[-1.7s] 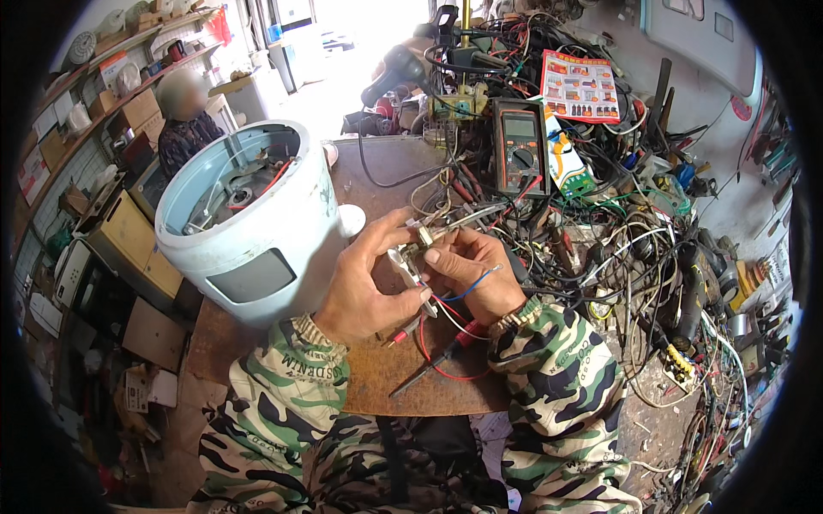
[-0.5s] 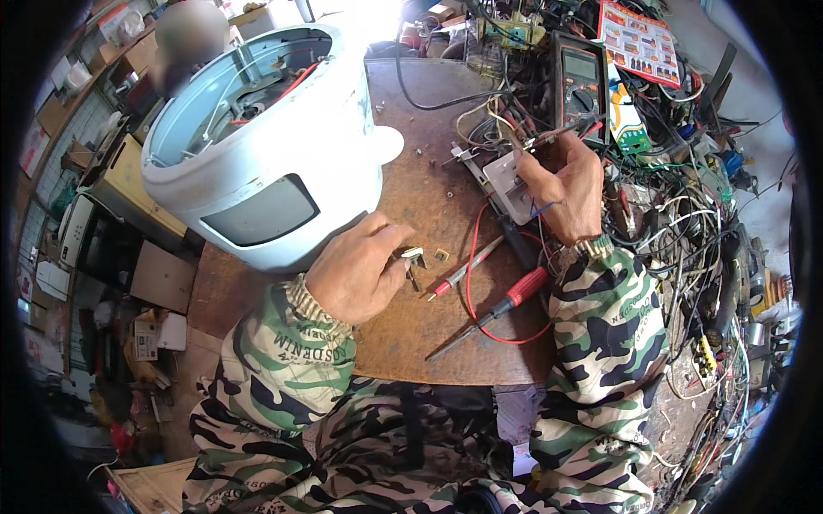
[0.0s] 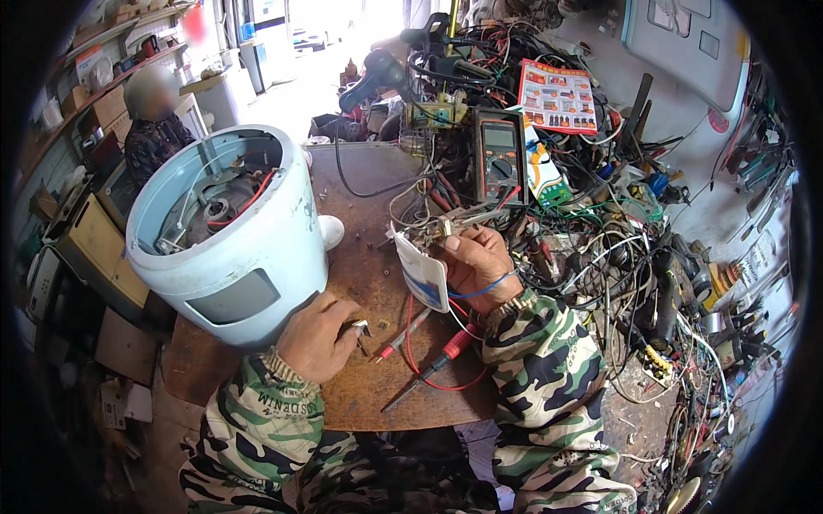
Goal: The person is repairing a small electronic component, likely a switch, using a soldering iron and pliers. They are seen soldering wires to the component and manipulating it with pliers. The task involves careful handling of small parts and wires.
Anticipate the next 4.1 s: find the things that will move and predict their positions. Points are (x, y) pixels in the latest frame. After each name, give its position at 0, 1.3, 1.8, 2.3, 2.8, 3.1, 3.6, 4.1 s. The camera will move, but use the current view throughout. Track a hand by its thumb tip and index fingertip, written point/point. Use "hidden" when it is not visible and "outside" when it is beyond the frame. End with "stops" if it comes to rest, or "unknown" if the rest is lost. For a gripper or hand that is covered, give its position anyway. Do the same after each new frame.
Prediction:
white and blue control panel with metal lever and wires: (424, 269) (392, 263) (400, 265) (398, 269) (399, 276) (401, 277) (403, 275) (417, 267)
left hand: (353, 332)/(351, 308) (414, 293)/(374, 220) (419, 293)/(377, 220) (424, 299)/(379, 222) (397, 291)/(367, 229) (339, 323)/(352, 295) (342, 340)/(364, 316) (348, 341)/(359, 317)
right hand: (446, 237)/(443, 244) (424, 255)/(412, 249) (426, 253)/(415, 252) (429, 240)/(419, 241) (427, 239)/(417, 242) (429, 236)/(419, 244) (435, 231)/(423, 241) (455, 224)/(444, 238)

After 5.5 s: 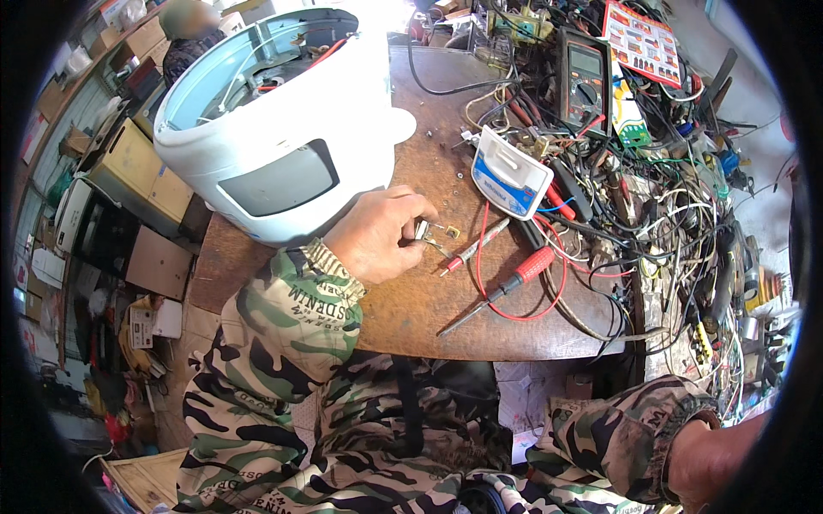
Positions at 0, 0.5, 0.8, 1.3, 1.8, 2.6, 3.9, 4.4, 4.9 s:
small white switch with metal contact strips: (427, 233) (409, 232) (407, 231) (411, 211) (430, 195) (446, 173) (422, 169) stops
left hand: (415, 242)/(430, 218) (402, 244)/(417, 220) (402, 244)/(415, 221) (405, 234)/(415, 206) (409, 221)/(418, 193) (438, 206)/(438, 179) (434, 193)/(436, 174) (437, 192)/(438, 174) (444, 196)/(443, 177)

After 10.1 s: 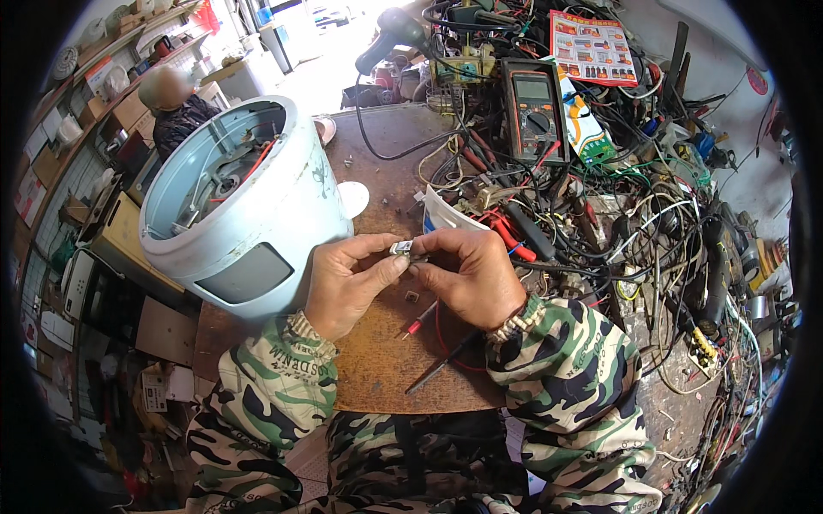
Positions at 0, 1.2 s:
right hand: (415, 269)/(413, 256) (431, 259)/(422, 243)

